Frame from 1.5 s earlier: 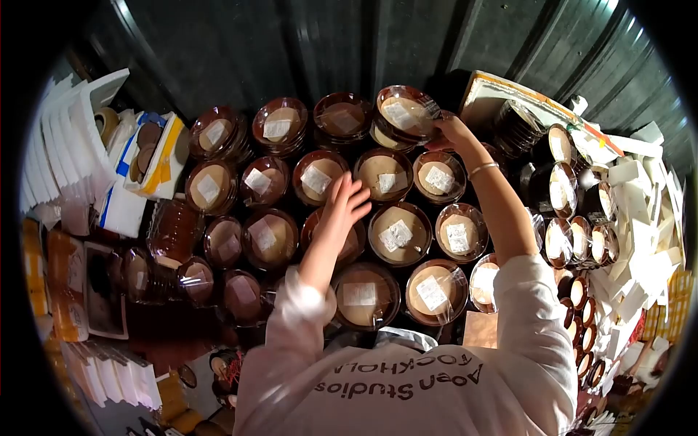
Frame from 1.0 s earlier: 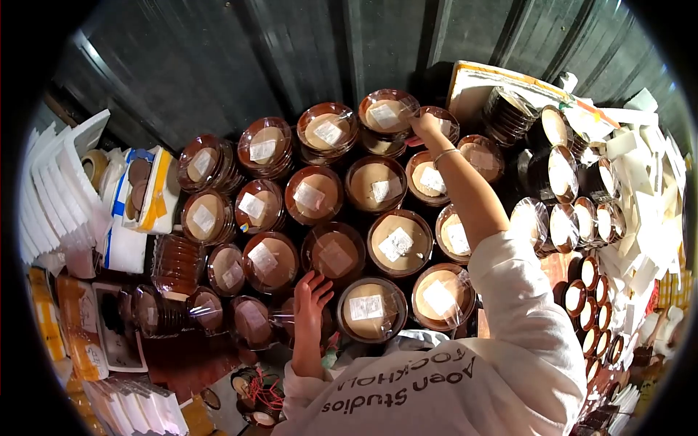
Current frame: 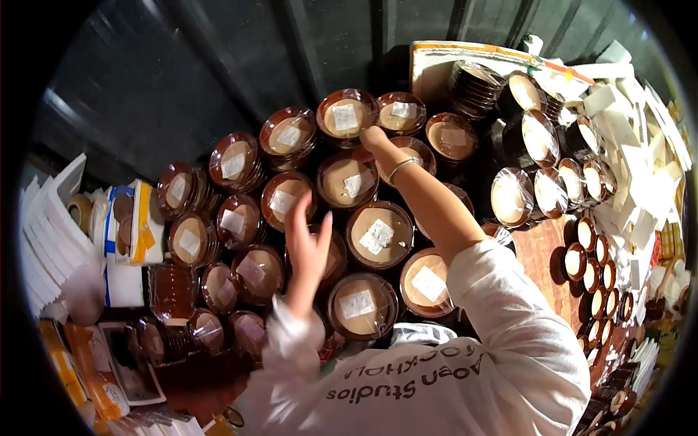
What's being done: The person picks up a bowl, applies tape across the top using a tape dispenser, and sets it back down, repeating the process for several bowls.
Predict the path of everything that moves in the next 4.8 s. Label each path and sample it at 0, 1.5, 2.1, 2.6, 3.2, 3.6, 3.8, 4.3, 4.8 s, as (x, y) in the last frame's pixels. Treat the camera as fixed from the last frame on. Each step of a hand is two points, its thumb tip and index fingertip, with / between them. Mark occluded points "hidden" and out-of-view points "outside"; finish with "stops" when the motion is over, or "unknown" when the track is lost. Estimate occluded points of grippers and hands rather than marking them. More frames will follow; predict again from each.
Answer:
brown ceramic bowl stack with label: (575, 262) (575, 262) (575, 262) (574, 264) (521, 316) (525, 312) stops
left hand: (328, 216)/(308, 195) (366, 173)/(365, 142) (545, 335)/(564, 312) (531, 343)/(537, 325) (519, 301)/(509, 288) (519, 295)/(513, 294) (522, 296)/(517, 293) (513, 297)/(506, 294) (498, 298)/(502, 299)
right hand: (361, 134)/(356, 146) (519, 241)/(499, 239) (574, 291)/(564, 292) (570, 273)/(566, 274) (521, 325)/(512, 330) (533, 316)/(526, 325) (534, 314)/(527, 321) (532, 316)/(523, 325) (539, 306)/(535, 304)

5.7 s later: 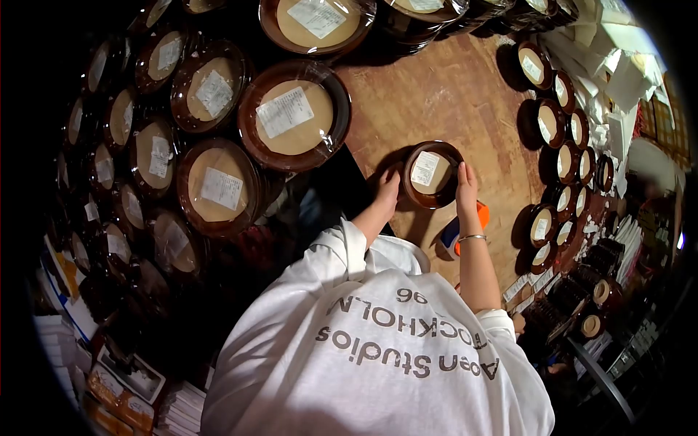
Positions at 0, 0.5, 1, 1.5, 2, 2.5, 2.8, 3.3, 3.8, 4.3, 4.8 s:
orange and blue tape dispenser: (467, 230) (464, 230) (462, 224) (498, 234) (480, 240) (452, 282) (449, 276) (555, 292) (559, 213) (551, 205) (536, 215)
left hand: (398, 165)/(402, 163) (411, 177)/(402, 154) (414, 184)/(392, 158) (466, 279)/(493, 263) (446, 312)/(472, 305) (505, 360)/(469, 330) (490, 327)/(462, 332) (390, 220)/(379, 220) (388, 138)/(378, 148) (394, 155)/(393, 155) (428, 170)/(415, 149)
right hand: (463, 164)/(457, 158) (477, 212)/(485, 214) (449, 231)/(461, 237) (508, 274)/(503, 251) (511, 310)/(490, 271) (459, 356)/(458, 324) (462, 351)/(458, 322) (565, 339)/(560, 317) (577, 252)/(575, 225) (568, 231)/(566, 220) (550, 237)/(552, 229)

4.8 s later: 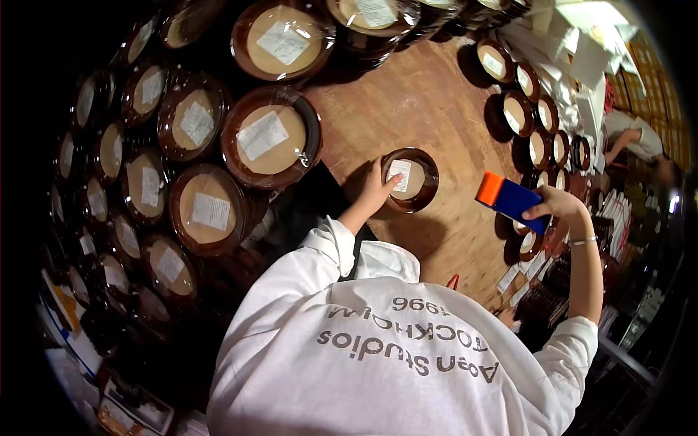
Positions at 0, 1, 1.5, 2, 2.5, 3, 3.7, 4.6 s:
orange and blue tape dispenser: (511, 202) (457, 242) (450, 247) (460, 219) (463, 223) (466, 262) (475, 227) (478, 232)
left hand: (401, 175)/(388, 157) (393, 206)/(426, 189) (399, 218)/(435, 198) (396, 210)/(411, 200) (394, 213)/(407, 204) (414, 206)/(412, 194) (384, 162)/(367, 164) (425, 157)/(418, 147)
right hand: (525, 218)/(527, 211) (461, 256)/(454, 250) (449, 248)/(450, 249) (429, 212)/(432, 199) (459, 224)/(464, 223) (470, 264)/(459, 268) (480, 230)/(466, 233) (483, 234)/(471, 236)

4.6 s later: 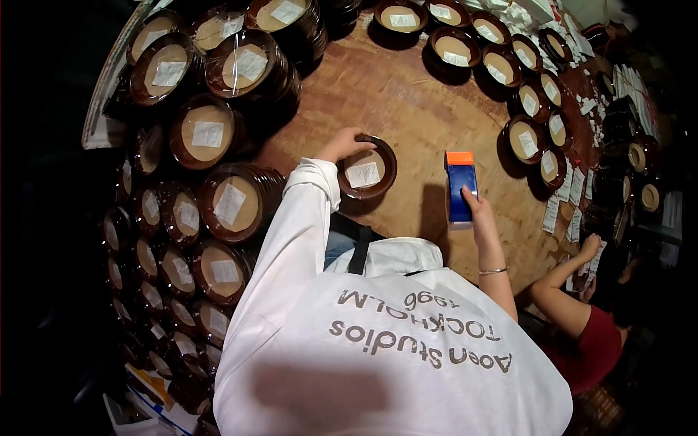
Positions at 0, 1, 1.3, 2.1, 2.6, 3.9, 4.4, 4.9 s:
brown ceramic bowl stack with label: (365, 167) (376, 182) (376, 182) (376, 182) (376, 182) (376, 182) (376, 182) (381, 173)
orange and blue tape dispenser: (461, 187) (431, 202) (411, 238) (473, 261) (505, 220) (463, 161) stops
left hand: (374, 146)/(367, 139) (354, 159)/(359, 155) (384, 220)/(370, 216) (241, 247)/(252, 264) (335, 237)/(343, 250) (338, 169)/(333, 174) (351, 170)/(351, 174) (382, 180)/(355, 157)
right hand: (466, 187)/(458, 195) (434, 236)/(425, 208) (419, 270)/(407, 238) (500, 291)/(495, 265) (535, 248)/(536, 213) (477, 173)/(481, 162) stops

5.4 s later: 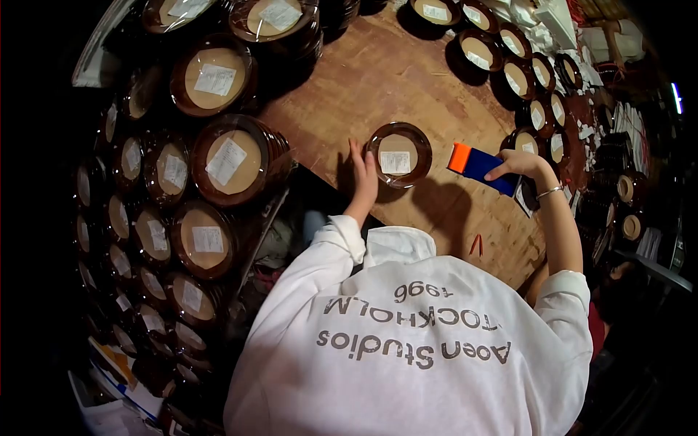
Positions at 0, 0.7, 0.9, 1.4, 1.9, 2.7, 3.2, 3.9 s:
brown ceramic bowl stack with label: (398, 155) (407, 156) (404, 154) (404, 135) (399, 99) (385, 96) (403, 84) (403, 112)
orange and blue tape dispenser: (483, 168) (480, 171) (476, 171) (468, 157) (453, 165) (423, 154) (436, 139) (464, 141)
left hand: (381, 149)/(361, 134) (397, 175)/(385, 146) (409, 200)/(427, 180) (405, 165)/(405, 148) (387, 95)/(384, 91) (355, 105)/(349, 77) (370, 82)/(379, 60) (382, 105)/(367, 100)
right hand: (490, 178)/(495, 174) (485, 180)/(488, 178) (479, 179)/(483, 178) (474, 156)/(466, 162) (462, 158)/(451, 162) (434, 140)/(420, 149) (446, 126)/(433, 133) (479, 130)/(465, 129)

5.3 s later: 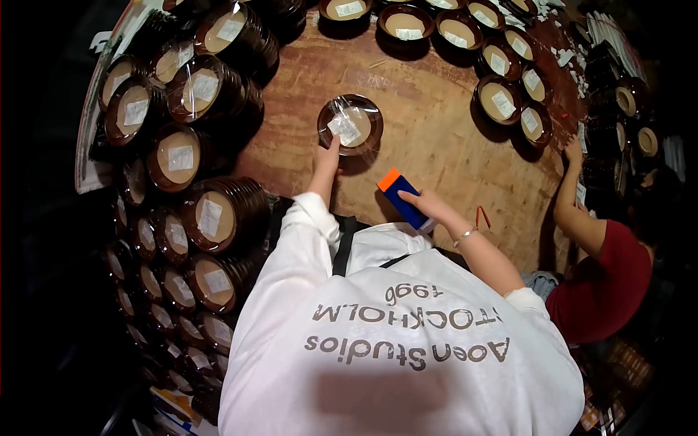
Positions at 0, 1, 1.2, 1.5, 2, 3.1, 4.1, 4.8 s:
brown ceramic bowl stack with label: (350, 124) (354, 123) (353, 123) (354, 123) (351, 121) (335, 135) (100, 225) (109, 215)
orange and blue tape dispenser: (406, 201) (420, 179) (432, 190) (449, 151) (431, 154) (431, 154) hidden hidden
left hand: (341, 138)/(337, 147) (373, 145)/(367, 110) (378, 155)/(368, 113) (373, 131)/(368, 112) (354, 156)/(323, 131) (282, 254)/(254, 234) (163, 342)/(157, 323) (168, 327)/(167, 304)
right hand: (399, 192)/(408, 207) (408, 173)/(425, 176) (420, 179)/(437, 189) (431, 157)/(453, 156) (384, 151)/(381, 155) (364, 140)/(352, 141) (97, 220)/(112, 216) (104, 211)/(124, 186)

